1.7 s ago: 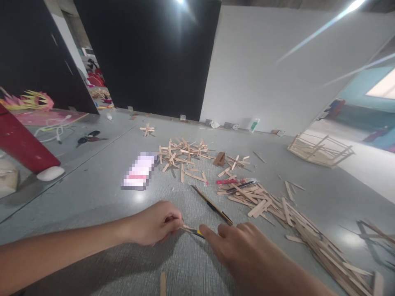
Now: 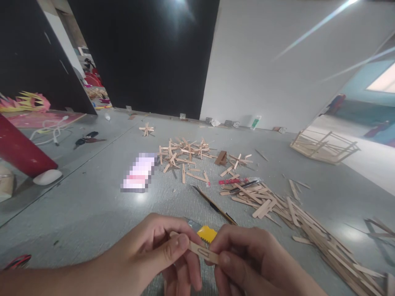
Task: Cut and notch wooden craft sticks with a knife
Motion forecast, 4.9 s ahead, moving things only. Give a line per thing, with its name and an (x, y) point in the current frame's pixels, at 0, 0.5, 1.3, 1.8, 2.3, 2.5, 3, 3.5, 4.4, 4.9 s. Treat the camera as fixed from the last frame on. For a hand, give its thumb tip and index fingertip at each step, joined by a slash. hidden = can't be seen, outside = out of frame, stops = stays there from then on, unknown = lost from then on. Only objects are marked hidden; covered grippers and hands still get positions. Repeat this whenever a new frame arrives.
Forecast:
notched wooden craft stick: (200, 251) (203, 261) (200, 249) (198, 233) (197, 235) (197, 239) (200, 243) (201, 244) (190, 252) (195, 257)
left hand: (193, 235)/(200, 247) (199, 242)/(203, 268) (200, 250)/(202, 255) (201, 234)/(194, 242) (198, 239)/(199, 237) (200, 243)/(196, 244) (203, 248)/(183, 278) (205, 249)/(190, 282) (206, 259)/(190, 263) (193, 260)/(182, 273)
right hand: (209, 253)/(211, 276) (212, 254)/(209, 278) (212, 250)/(210, 268) (205, 225)/(201, 235) (208, 241)/(202, 243) (206, 242)/(202, 244) (208, 234)/(204, 246) (210, 237)/(205, 247) (205, 242)/(198, 248) (207, 246)/(202, 253)

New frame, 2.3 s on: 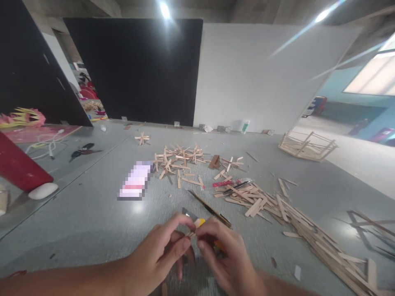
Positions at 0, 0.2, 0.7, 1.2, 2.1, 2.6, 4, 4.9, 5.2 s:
notched wooden craft stick: (191, 235) (192, 239) (194, 242) (195, 243) (185, 252) (191, 257) (186, 269) stops
left hand: (191, 237)/(194, 237) (193, 241)/(191, 244) (197, 246)/(180, 278) (197, 245)/(186, 281) (200, 257)/(186, 264) (188, 260)/(178, 274) (184, 266)/(194, 270) (185, 265)/(192, 269) (185, 265)/(192, 277)
right hand: (202, 240)/(196, 242) (200, 241)/(196, 243) (201, 232)/(198, 245) (202, 235)/(199, 247) (199, 241)/(193, 247) (202, 245)/(197, 252) (183, 254)/(184, 259) (184, 247)/(184, 257) (186, 245)/(183, 257)

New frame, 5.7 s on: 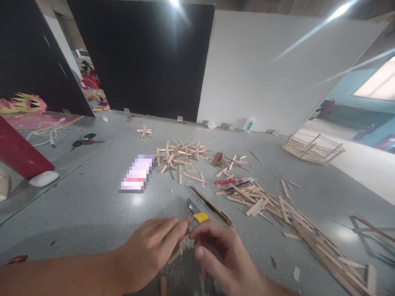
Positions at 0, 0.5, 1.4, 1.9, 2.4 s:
notched wooden craft stick: (179, 250) (186, 243) (195, 237) (194, 240) (194, 240)
left hand: (177, 242)/(194, 230) (171, 239)/(181, 219) (193, 248)/(197, 237) (188, 243)/(180, 262) (185, 247)/(197, 243)
right hand: (197, 251)/(190, 246) (188, 263)/(189, 253) (204, 231)/(198, 237) (202, 237)/(196, 234) (196, 238)/(199, 243)

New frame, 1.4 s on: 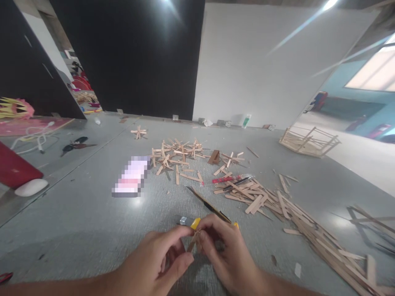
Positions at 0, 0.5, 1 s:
left hand: (191, 253)/(195, 240) (186, 247)/(178, 269) (182, 253)/(195, 247)
right hand: (202, 234)/(196, 241) (201, 240)/(193, 237) (193, 242)/(197, 248)

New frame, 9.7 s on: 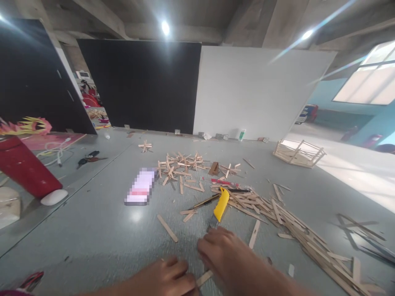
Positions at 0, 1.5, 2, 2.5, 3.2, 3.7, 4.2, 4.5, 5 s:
plain wooden craft stick: (204, 278) (204, 260) stops
black pen: (239, 191) (239, 190) (270, 203) (237, 256) (236, 254) (242, 253) (235, 255) (233, 250) (232, 248)
left hand: (193, 294)/outside (191, 285)/(197, 280) unknown
right hand: (208, 256)/(206, 268) (238, 195)/(238, 188) (242, 195)/(238, 197) (205, 256)/(215, 260) (202, 247)/(219, 263) (203, 253)/(220, 260) (200, 249)/(218, 264) (199, 246)/(217, 260) (200, 248)/(218, 259)

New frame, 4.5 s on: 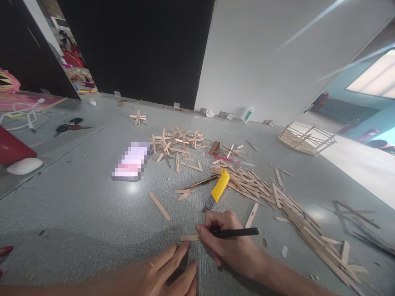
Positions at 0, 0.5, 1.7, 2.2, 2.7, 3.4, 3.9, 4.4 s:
black pen: (231, 234) (230, 231) (252, 207) (233, 232) stops
right hand: (193, 227)/(212, 241) (194, 228)/(213, 240) (217, 195)/(226, 216) (196, 227)/(214, 241) (195, 232)/(213, 242) (196, 230)/(215, 242) (195, 231)/(215, 242) (198, 227)/(216, 241)

